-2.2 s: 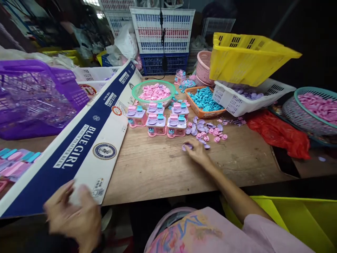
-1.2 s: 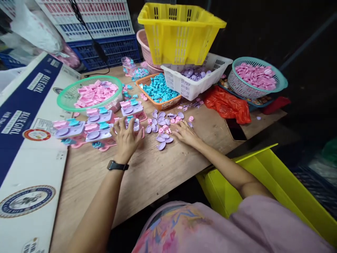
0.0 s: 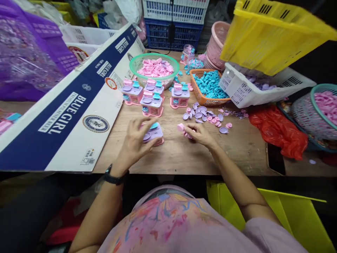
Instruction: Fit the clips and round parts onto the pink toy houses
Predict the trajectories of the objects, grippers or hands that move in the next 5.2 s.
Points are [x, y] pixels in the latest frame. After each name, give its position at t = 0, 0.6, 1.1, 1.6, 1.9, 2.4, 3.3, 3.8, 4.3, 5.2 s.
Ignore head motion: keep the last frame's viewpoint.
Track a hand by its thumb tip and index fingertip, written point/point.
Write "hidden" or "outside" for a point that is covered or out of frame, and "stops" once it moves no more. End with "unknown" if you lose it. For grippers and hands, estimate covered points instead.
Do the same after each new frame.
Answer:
pink toy house with purple top: [153, 134] [151, 135] [147, 132] [148, 132] [147, 132] [148, 133] [150, 144] stops
pink toy house with purple top: [152, 103] [152, 103] [152, 103] [152, 103] [152, 103] [152, 103] [152, 107] [148, 114] stops
handful of pink round parts: [183, 129] [160, 136] [163, 131] [161, 134] [162, 133] [161, 135] [164, 109] [159, 112] [160, 113] [159, 109]
left hand: [160, 138]/[159, 120] [150, 132]/[155, 130] [152, 137]/[158, 131] [146, 138]/[154, 132] [143, 140]/[153, 132] [144, 139]/[154, 132] [153, 111]/[154, 96] [149, 111]/[152, 108] [144, 113]/[150, 110] [140, 115]/[151, 111]
right hand: [182, 127]/[183, 134] [153, 133]/[157, 135] [154, 132]/[163, 132] [151, 133]/[159, 135] [151, 132]/[156, 132] [150, 134]/[159, 134] [156, 97]/[158, 106] [148, 109]/[152, 111] [147, 110]/[151, 110] [147, 113]/[155, 109]

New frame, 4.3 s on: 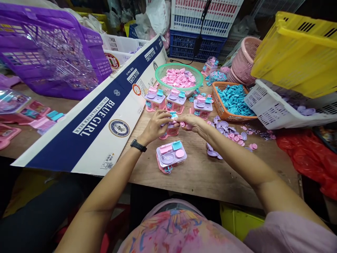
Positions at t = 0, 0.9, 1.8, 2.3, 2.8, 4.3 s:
pink toy house with purple top: [170, 124] [170, 125] [162, 134] stops
pink toy house with purple top: [155, 100] [155, 100] [155, 100] [156, 106] [156, 111] [158, 110]
handful of pink round parts: [184, 124] [184, 121] [185, 115] [174, 110] [166, 110] [165, 111]
left hand: [168, 123]/[175, 121] [163, 125]/[175, 122] [160, 126]/[167, 124] [158, 105]/[156, 96] [161, 107]/[156, 101] [160, 108]/[156, 102]
right hand: [170, 120]/[174, 121] [170, 124]/[180, 121] [174, 106]/[177, 110] [166, 100]/[168, 107] [158, 111]/[162, 108] [161, 110]/[163, 109]

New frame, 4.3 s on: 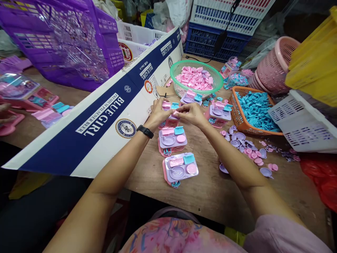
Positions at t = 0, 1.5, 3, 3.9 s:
pink toy house with purple top: [170, 113] [163, 111] stops
pink toy house with purple top: [191, 100] [195, 120] [195, 119] [192, 124]
handful of pink round parts: [178, 115] [207, 119] hidden hidden
left hand: [173, 111]/[168, 103] [192, 113]/[193, 110] [200, 116]/[197, 109] [214, 113]/[209, 108]
right hand: [173, 114]/[175, 112] [206, 113]/[207, 107] [202, 119]/[197, 118] [224, 133]/[222, 131]

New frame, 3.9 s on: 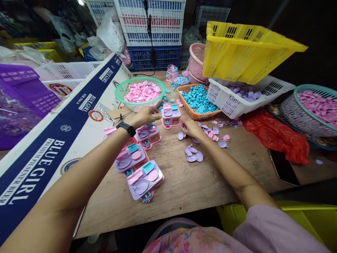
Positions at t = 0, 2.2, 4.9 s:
pink toy house with purple top: [145, 181] [146, 180] outside
pink toy house with purple top: [171, 115] [179, 113] [18, 151]
left hand: [161, 117]/[158, 114] [144, 193]/[125, 183] outside
right hand: [184, 128]/[181, 128] [178, 120]/[184, 107] outside

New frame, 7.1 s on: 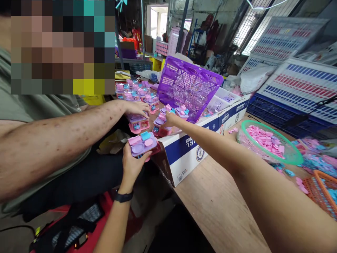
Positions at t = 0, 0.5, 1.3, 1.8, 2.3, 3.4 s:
pink toy house with purple top: [142, 145] [160, 134] [165, 133] [165, 133] [165, 133] hidden
pink toy house with purple top: [258, 182] [258, 182] [250, 125] [193, 121] [198, 122] hidden
left hand: [150, 150]/[134, 139] [162, 143]/[153, 129] [158, 152]/[156, 144] [164, 157]/[159, 147] [185, 175]/[167, 151] unknown
right hand: [159, 128]/[163, 114] [242, 132]/[240, 131] [248, 128]/[258, 111] [186, 125]/[191, 110] unknown

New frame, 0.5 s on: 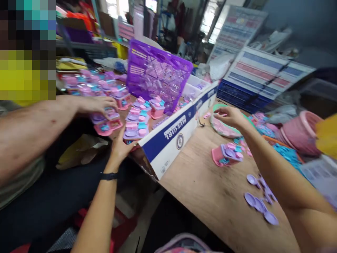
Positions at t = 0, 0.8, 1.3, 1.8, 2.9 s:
pink toy house with purple top: [227, 154] [217, 109] [166, 112] [171, 112] hidden
left hand: [139, 140]/[126, 127] [134, 151]/[131, 143] [143, 154]/[135, 145] [164, 168]/[142, 148] unknown
right hand: [212, 116]/[211, 115] [216, 112]/[222, 95] [162, 117]/[166, 101] unknown

